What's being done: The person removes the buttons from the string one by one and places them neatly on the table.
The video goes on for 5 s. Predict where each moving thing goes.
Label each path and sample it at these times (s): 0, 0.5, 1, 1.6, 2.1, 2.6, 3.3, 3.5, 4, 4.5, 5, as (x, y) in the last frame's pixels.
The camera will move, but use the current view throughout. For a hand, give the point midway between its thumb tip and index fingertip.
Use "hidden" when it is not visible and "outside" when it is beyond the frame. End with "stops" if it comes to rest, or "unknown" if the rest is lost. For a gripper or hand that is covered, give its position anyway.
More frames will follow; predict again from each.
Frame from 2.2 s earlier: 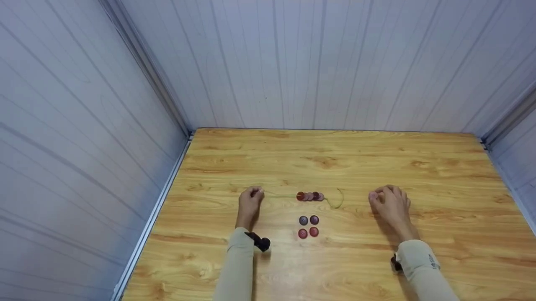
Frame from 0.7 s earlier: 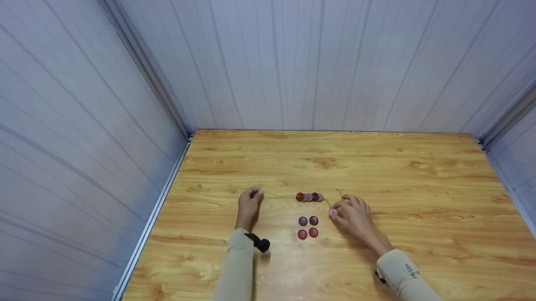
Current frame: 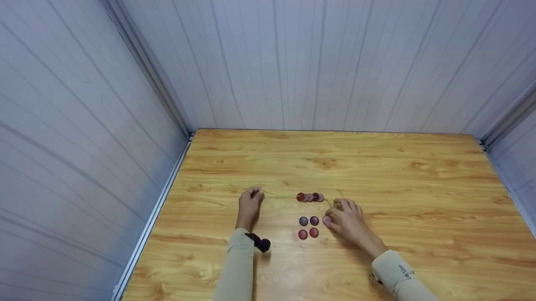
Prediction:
pale pink button: (321, 197) (321, 197) (321, 197) (321, 197) (321, 197) (321, 197) (330, 197) (334, 196) (343, 195) (350, 195) (357, 194)
right hand: (324, 218) (322, 217) (324, 213) (323, 198) (318, 195) (317, 195) (327, 195) (331, 194) (341, 192) (347, 193) (354, 192)

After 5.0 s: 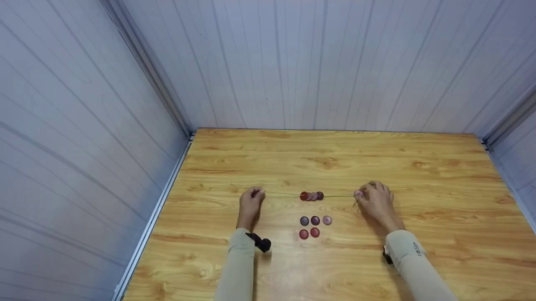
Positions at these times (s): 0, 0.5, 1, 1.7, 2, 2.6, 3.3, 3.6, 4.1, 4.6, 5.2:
pale pink button: (358, 194) (363, 193) (370, 193) (374, 193) (376, 194) (378, 194) (373, 195) (365, 197) (347, 205) (334, 222) (328, 231)
right hand: (355, 191) (362, 191) (368, 190) (373, 190) (374, 190) (376, 191) (370, 191) (361, 193) (345, 203) (331, 219) (324, 229)

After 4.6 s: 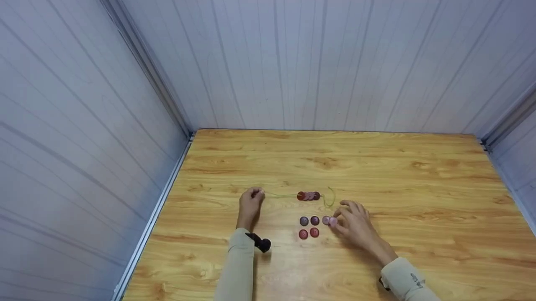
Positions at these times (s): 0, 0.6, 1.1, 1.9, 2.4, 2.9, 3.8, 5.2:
pale pink button: (333, 222) (328, 232) stops
dark purple button: (317, 196) (317, 196) (317, 196) (317, 196) (317, 196) (317, 195) (321, 195) (340, 193)
right hand: (330, 219) (324, 229) (323, 228) (324, 204) (318, 196) (315, 194) (317, 194) (339, 192)

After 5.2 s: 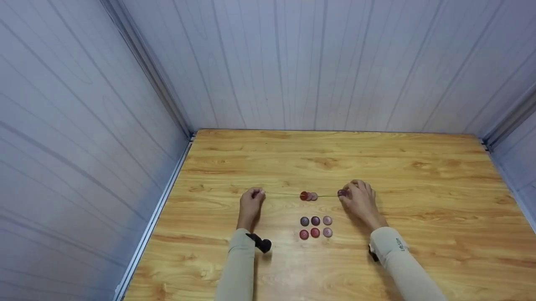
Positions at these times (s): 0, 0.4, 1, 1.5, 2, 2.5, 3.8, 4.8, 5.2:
dark purple button: (341, 193) (346, 193) (354, 192) (360, 192) (365, 191) (370, 191) (378, 192) (361, 198) (348, 205)
right hand: (339, 192) (344, 192) (351, 191) (358, 190) (363, 189) (369, 189) (376, 191) (359, 197) (345, 205)

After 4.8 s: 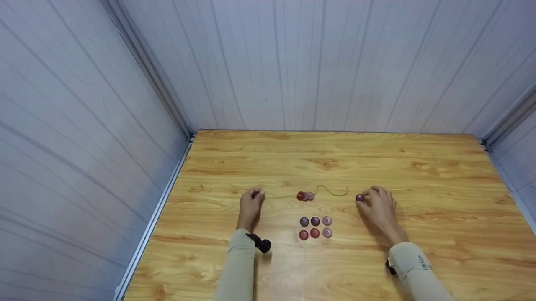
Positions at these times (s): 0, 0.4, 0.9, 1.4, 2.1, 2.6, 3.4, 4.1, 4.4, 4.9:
dark purple button: (360, 198) (347, 205) (339, 217) stops
right hand: (358, 198) (345, 205) (336, 216) (336, 217) (336, 217) (337, 217) (319, 195) (309, 195) stops

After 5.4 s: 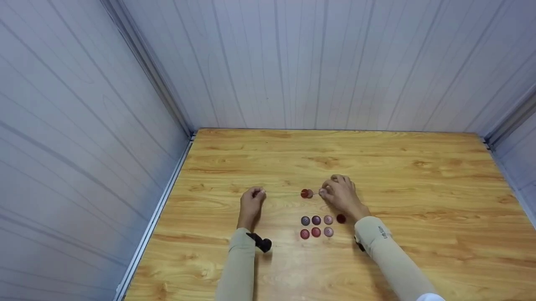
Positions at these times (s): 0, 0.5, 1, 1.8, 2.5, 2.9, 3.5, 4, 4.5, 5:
pale pink button: (322, 192) (331, 190) (340, 189) (349, 189) (355, 188) (358, 188) (364, 188) (368, 188) (372, 188) (374, 189)
right hand: (319, 189) (328, 188) (337, 187) (347, 187) (353, 185) (356, 186) (362, 185) (366, 185) (370, 186) (373, 187)

